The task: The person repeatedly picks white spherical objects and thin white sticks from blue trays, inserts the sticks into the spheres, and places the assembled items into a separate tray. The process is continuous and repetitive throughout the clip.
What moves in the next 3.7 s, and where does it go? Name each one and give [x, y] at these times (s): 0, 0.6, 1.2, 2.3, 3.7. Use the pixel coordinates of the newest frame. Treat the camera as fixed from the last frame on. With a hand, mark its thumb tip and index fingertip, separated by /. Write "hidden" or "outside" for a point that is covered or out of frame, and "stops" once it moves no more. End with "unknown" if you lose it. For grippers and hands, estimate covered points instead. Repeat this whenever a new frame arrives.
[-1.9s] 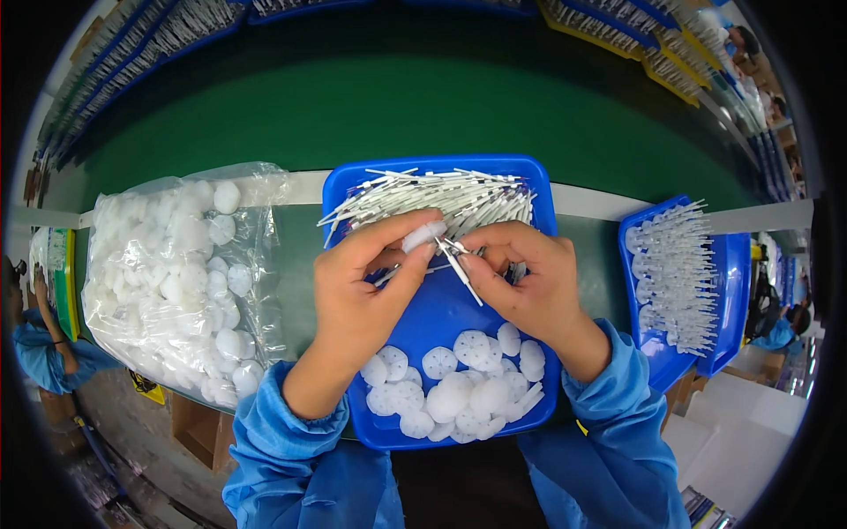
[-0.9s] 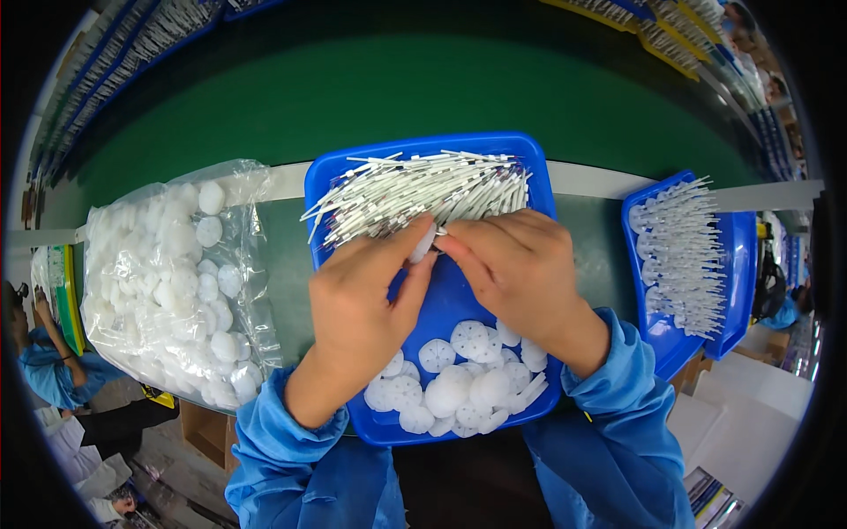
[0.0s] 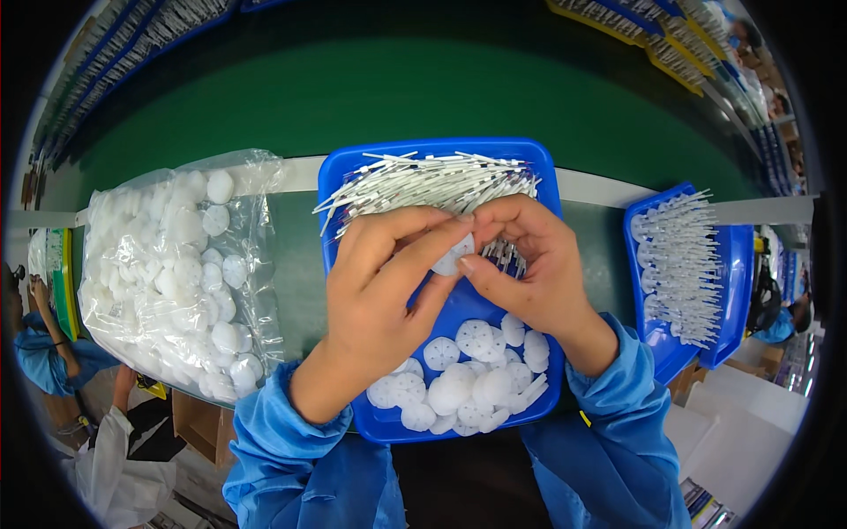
white perforated plastic disc: [454, 255] [472, 269] [435, 223] [419, 219] [455, 252]
left hand: [446, 264]/[467, 222] [452, 278]/[480, 237] [444, 236]/[455, 194] [416, 234]/[424, 194] [452, 272]/[462, 227]
right hand: [458, 265]/[467, 225] [482, 257]/[482, 235] [503, 168]/[494, 157] [474, 256]/[466, 230] [469, 259]/[474, 223]

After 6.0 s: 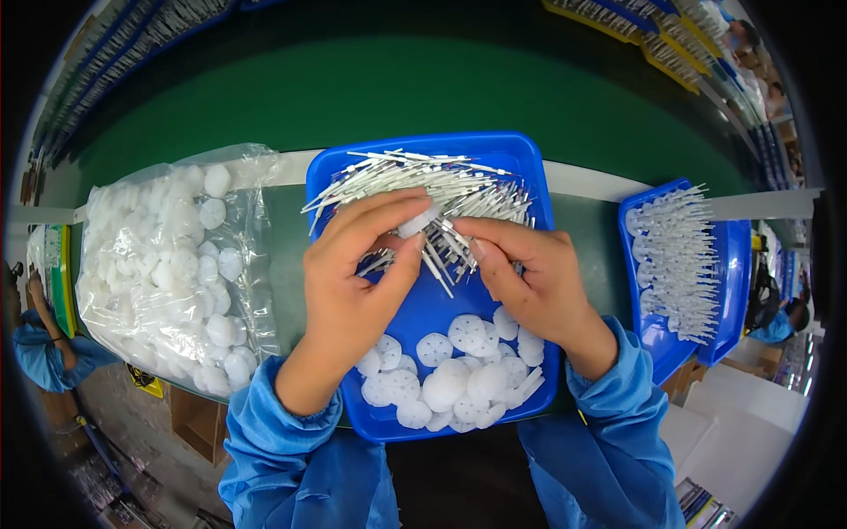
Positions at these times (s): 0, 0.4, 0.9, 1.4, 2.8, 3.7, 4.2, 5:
white perforated plastic disc: [418, 221] [428, 228] [429, 238] [438, 242] [368, 212] [398, 203] [411, 216] [427, 239]
thin white stick: hidden hidden hidden hidden hidden [480, 222] [458, 235] [450, 234]
left hand: [418, 241]/[423, 200] [417, 246]/[431, 208] [427, 256]/[431, 218] [434, 264]/[436, 214] [386, 237]/[376, 175] [385, 232]/[393, 177] [400, 236]/[414, 194] [417, 256]/[428, 216]
right hand: [465, 253]/[457, 228] [459, 247]/[472, 239] [461, 248]/[469, 240] [463, 252]/[471, 217] [451, 261]/[453, 256] [486, 229]/[478, 215] [461, 250]/[454, 228] [462, 248]/[464, 231]

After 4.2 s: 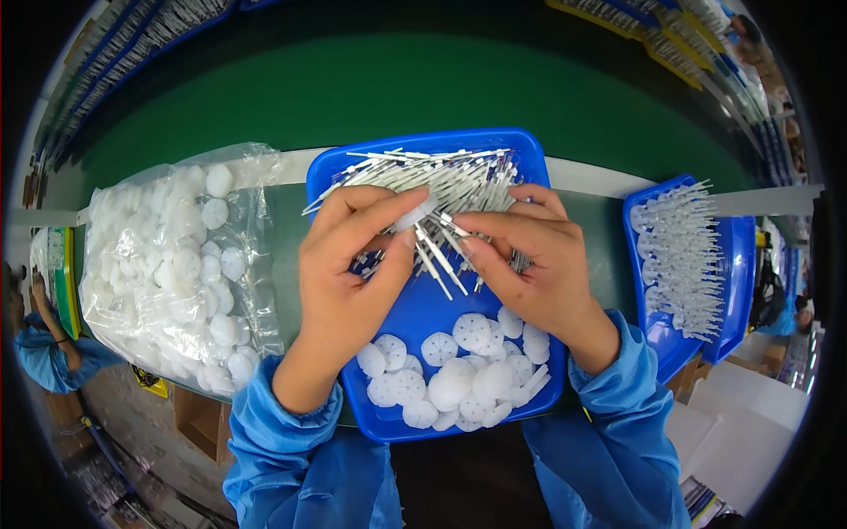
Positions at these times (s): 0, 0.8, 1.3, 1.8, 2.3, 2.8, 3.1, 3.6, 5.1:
white perforated plastic disc: [414, 214] [430, 237] [420, 222] [447, 244] [452, 248] [452, 266] [425, 294] [435, 314] [614, 332]
left hand: [403, 234]/[417, 192] [421, 254]/[431, 214] [431, 253]/[418, 193] [436, 264]/[445, 213] [441, 266]/[456, 224] [429, 284]/[448, 225] [388, 310]/[413, 252] [409, 320]/[417, 305] [349, 301]/[358, 286]
right hand: [464, 248]/[457, 225] [465, 246]/[467, 229] [478, 232]/[478, 192] [458, 252]/[459, 212] [467, 262]/[464, 221] [467, 263]/[469, 248] [466, 306]/[459, 297] [461, 320]/[458, 307] [612, 351]/[625, 349]

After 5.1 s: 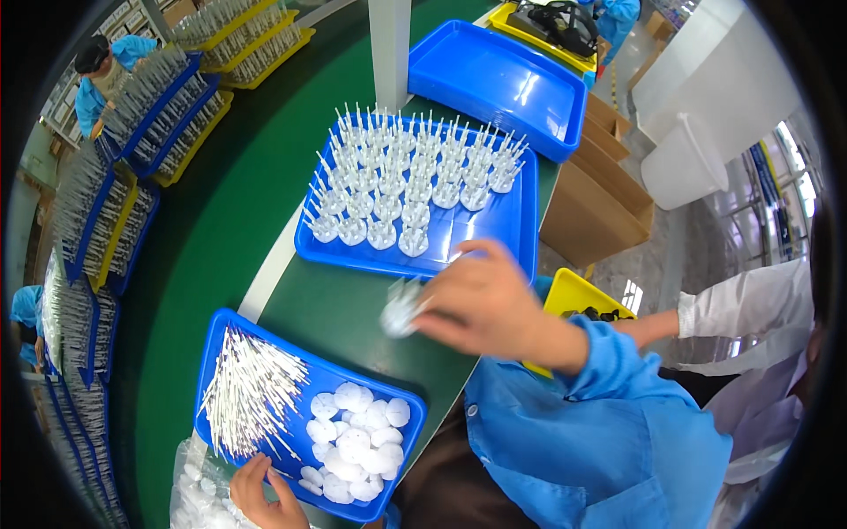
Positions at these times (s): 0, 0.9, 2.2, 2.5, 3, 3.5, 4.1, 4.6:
white perforated plastic disc: [401, 317] [502, 203] hidden hidden hidden hidden hidden hidden
white perforated plastic disc: hidden hidden [303, 474] [266, 452] [231, 411] [234, 415] [244, 409] [247, 414]
thin white stick: hidden hidden hidden [258, 419] [252, 396] [260, 405] [267, 400] [253, 403]
left hand: [269, 470]/[263, 461] [273, 449]/[267, 438] [311, 491]/[294, 475] [269, 465]/[256, 454] [242, 417]/[214, 404] [245, 422]/[220, 404] [255, 420]/[229, 401] [265, 422]/[231, 403]
right hand: [424, 324]/[428, 312] [517, 204]/[523, 199] [266, 415]/[260, 416] [250, 405]/[241, 402] [249, 393]/[235, 384] [256, 405]/[248, 396] [261, 404]/[258, 394] [254, 402]/[246, 396]

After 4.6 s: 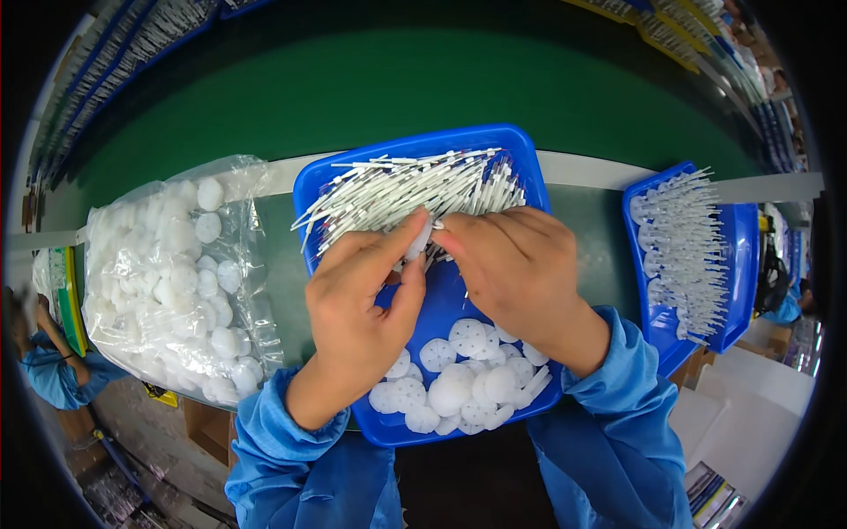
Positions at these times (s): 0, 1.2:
white perforated plastic disc: [420, 239] [448, 248]
thin white stick: [447, 241] [471, 280]
left hand: [419, 265]/[424, 212] [436, 271]/[448, 222]
right hand: [446, 240]/[455, 229] [469, 260]/[471, 226]

